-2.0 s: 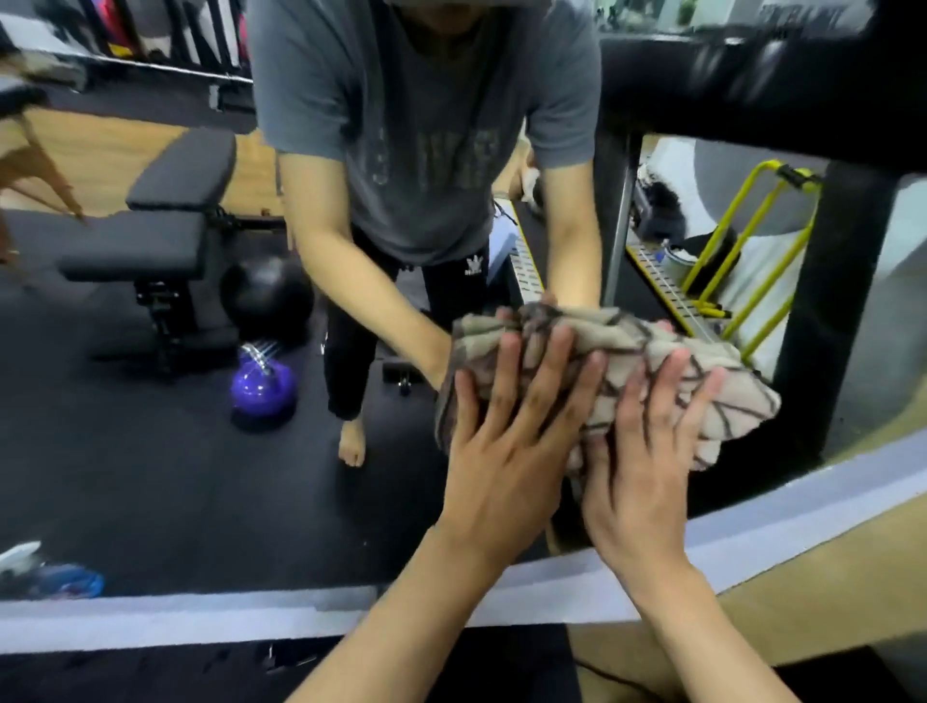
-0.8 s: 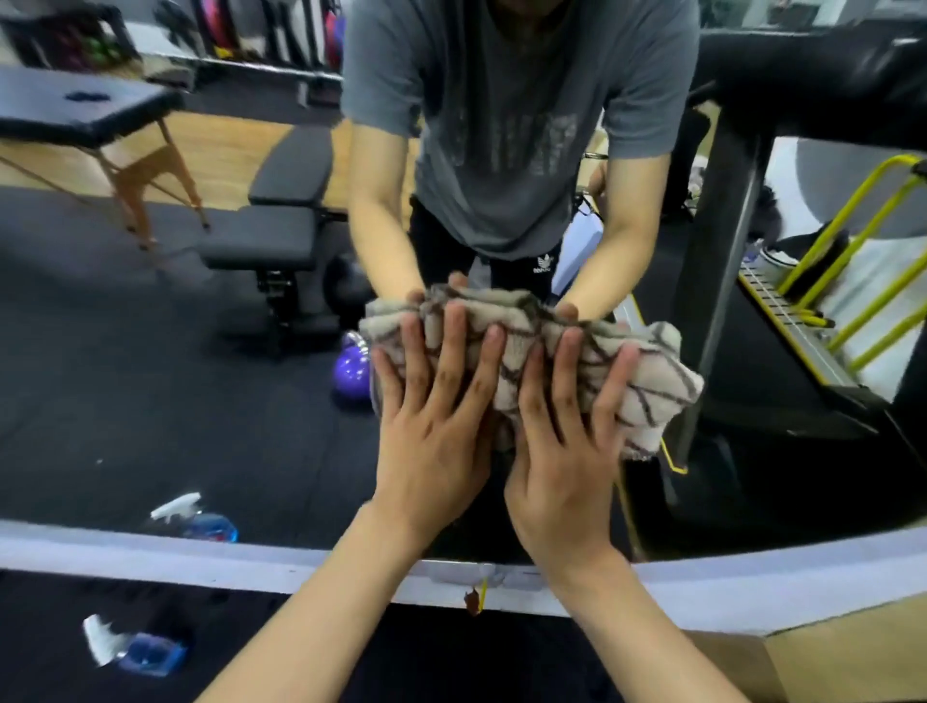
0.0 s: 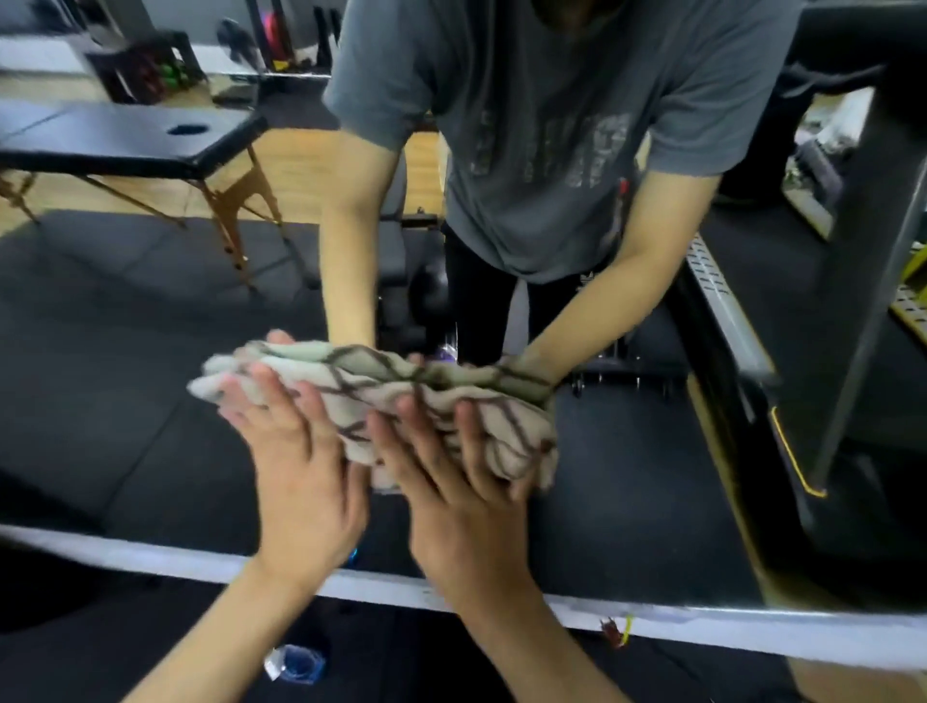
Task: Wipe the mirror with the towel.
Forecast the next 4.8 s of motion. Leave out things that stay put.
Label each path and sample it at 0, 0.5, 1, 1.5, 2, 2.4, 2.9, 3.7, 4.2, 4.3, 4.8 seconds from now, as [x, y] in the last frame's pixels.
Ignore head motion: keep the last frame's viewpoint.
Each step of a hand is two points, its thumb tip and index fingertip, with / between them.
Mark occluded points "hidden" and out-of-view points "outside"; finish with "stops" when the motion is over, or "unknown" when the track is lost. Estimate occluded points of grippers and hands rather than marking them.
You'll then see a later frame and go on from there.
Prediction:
beige towel with brown lattice pattern: [384, 417] [407, 474] [18, 396] [166, 469] outside outside outside outside outside outside outside
left hand: [365, 433]/[317, 365] [367, 485]/[337, 441] [29, 400]/outside [153, 474]/[102, 440] outside outside outside outside outside outside outside
right hand: [439, 465]/[402, 413] [414, 511]/[403, 442] [97, 446]/[15, 385] [187, 483]/[156, 444] outside outside outside outside outside outside outside

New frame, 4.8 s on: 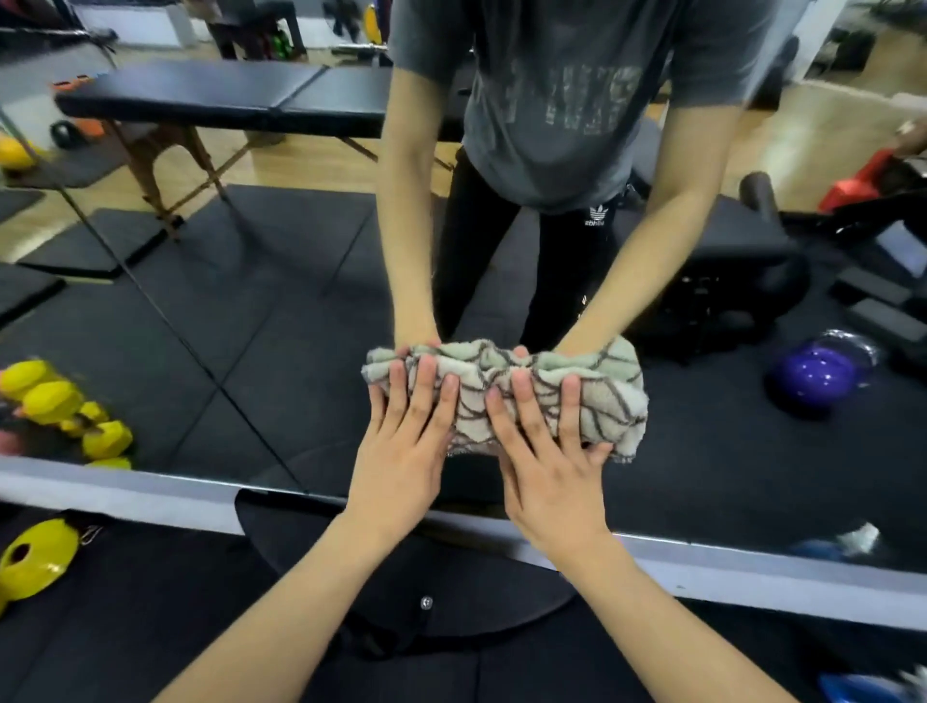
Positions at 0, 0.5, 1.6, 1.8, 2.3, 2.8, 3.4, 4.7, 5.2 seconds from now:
beige towel with brown lattice pattern: [504, 406] [117, 112] [472, 190] [509, 325] [590, 492] outside [865, 518] outside outside
left hand: [443, 421]/[441, 367] [60, 153]/outside [378, 233]/[377, 135] [454, 364]/[458, 308] [540, 506]/[573, 471] outside [785, 519]/[864, 496] outside outside
right hand: [503, 438]/[499, 380] [143, 185]/[89, 70] [517, 268]/[517, 182] [535, 378]/[529, 324] [625, 523]/[609, 482] outside [899, 549]/[915, 511] outside outside

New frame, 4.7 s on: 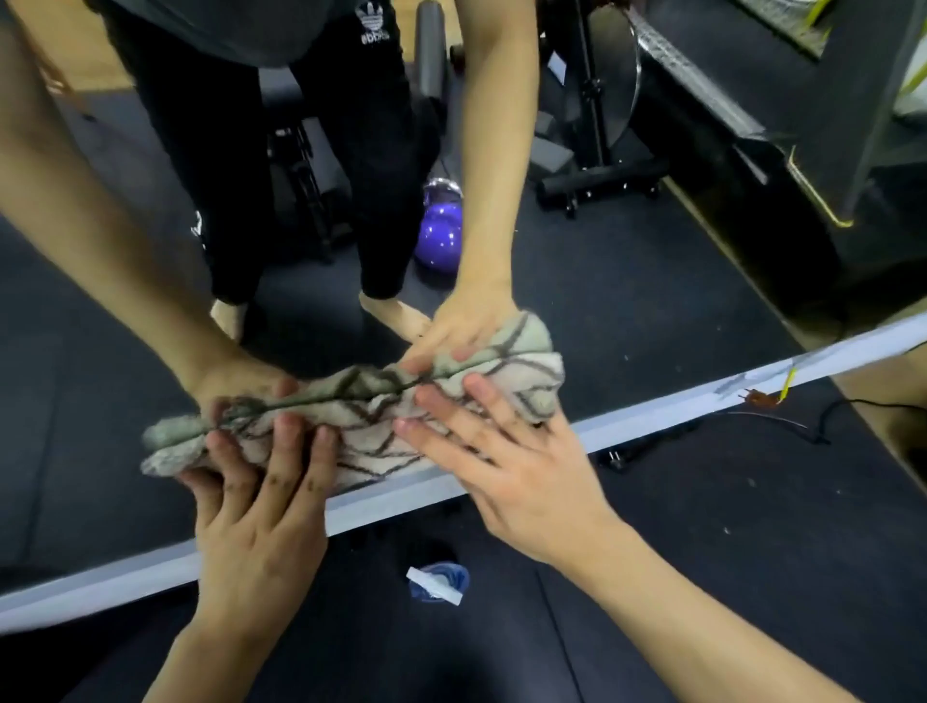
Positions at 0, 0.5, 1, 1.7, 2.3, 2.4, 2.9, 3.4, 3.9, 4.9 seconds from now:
beige towel with brown lattice pattern: [362, 423] hidden [799, 270] outside outside outside outside outside outside outside

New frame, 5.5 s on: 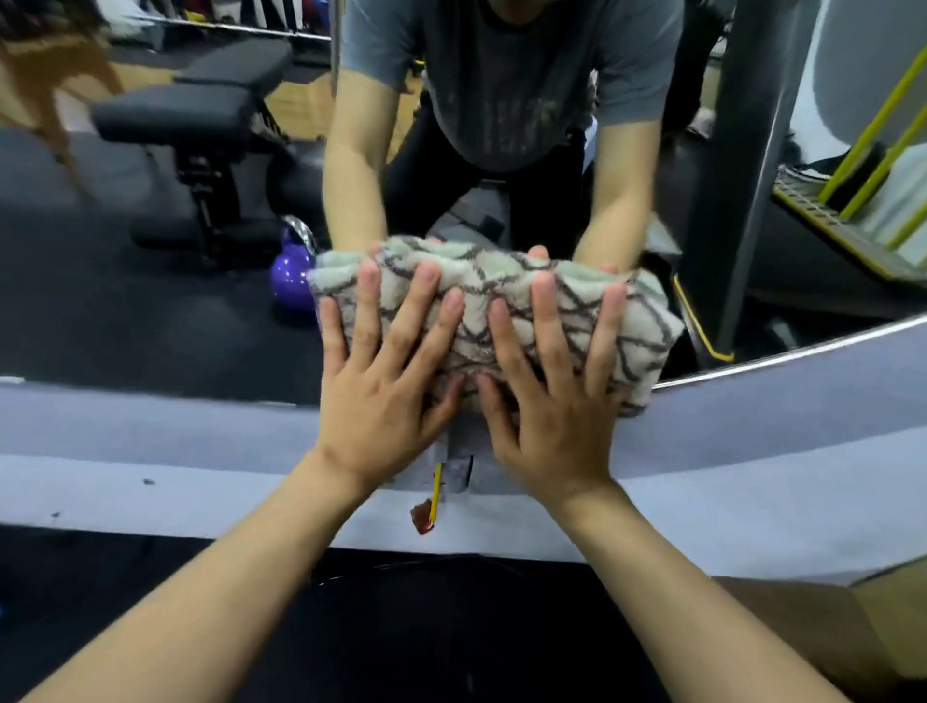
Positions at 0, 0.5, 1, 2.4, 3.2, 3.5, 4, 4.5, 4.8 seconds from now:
beige towel with brown lattice pattern: [490, 326] outside outside outside outside outside outside outside outside
left hand: [461, 368]/[447, 297] [405, 22]/outside [228, 90]/outside outside outside outside outside unknown
right hand: [484, 375]/[500, 309] [455, 51]/outside [270, 90]/outside outside outside outside outside unknown

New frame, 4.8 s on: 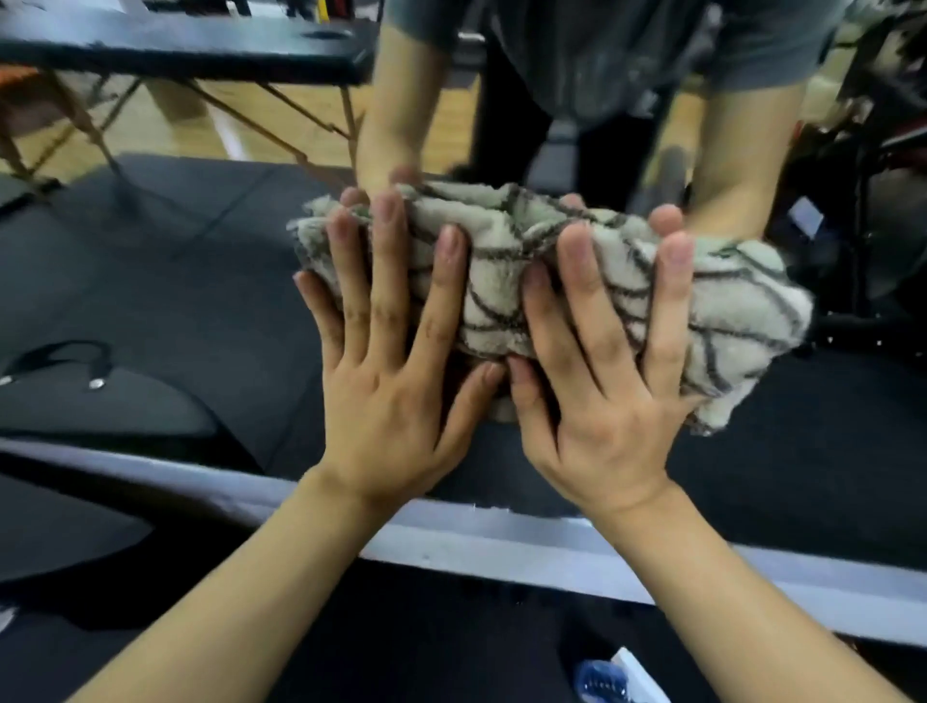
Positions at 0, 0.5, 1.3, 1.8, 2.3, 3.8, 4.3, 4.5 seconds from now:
beige towel with brown lattice pattern: [543, 304] [488, 499] [137, 192] [265, 453] outside outside outside outside
left hand: [477, 353]/[428, 247] [461, 510]/[439, 478] [79, 206]/outside [244, 462]/[203, 426] outside outside outside outside
right hand: [525, 362]/[541, 282] [491, 508]/[487, 477] [163, 244]/[108, 128] [278, 465]/[264, 429] [15, 278]/outside outside outside outside

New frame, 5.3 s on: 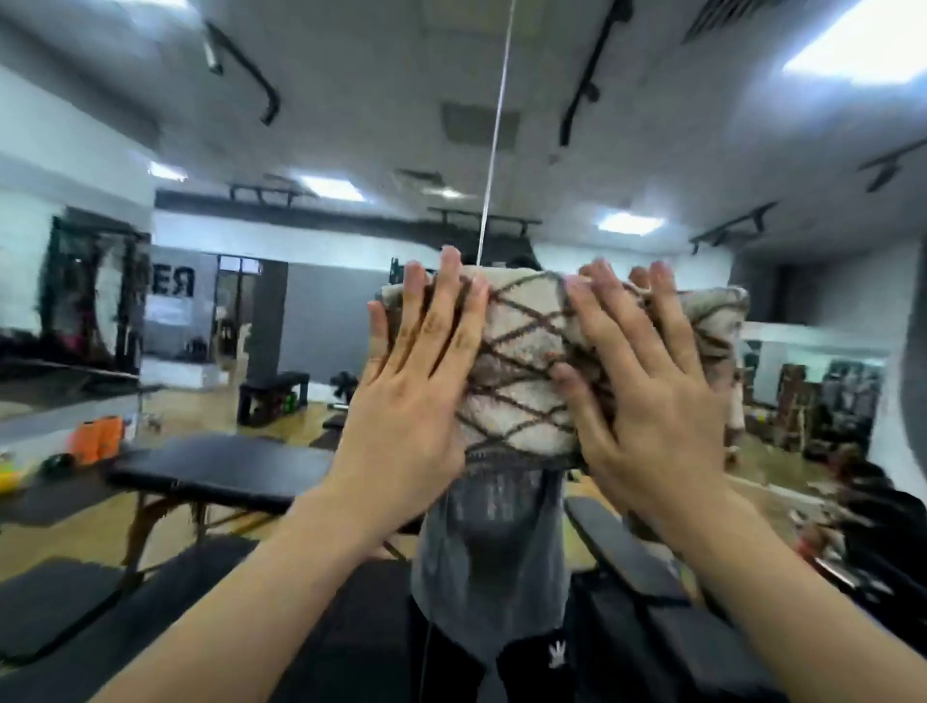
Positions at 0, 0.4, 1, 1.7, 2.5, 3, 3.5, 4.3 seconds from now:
beige towel with brown lattice pattern: [553, 370] [600, 46] outside outside outside outside outside outside
left hand: [464, 383]/[463, 288] [567, 15]/outside outside outside outside outside outside outside
right hand: [573, 359]/[592, 280] [596, 34]/outside outside outside outside outside outside outside

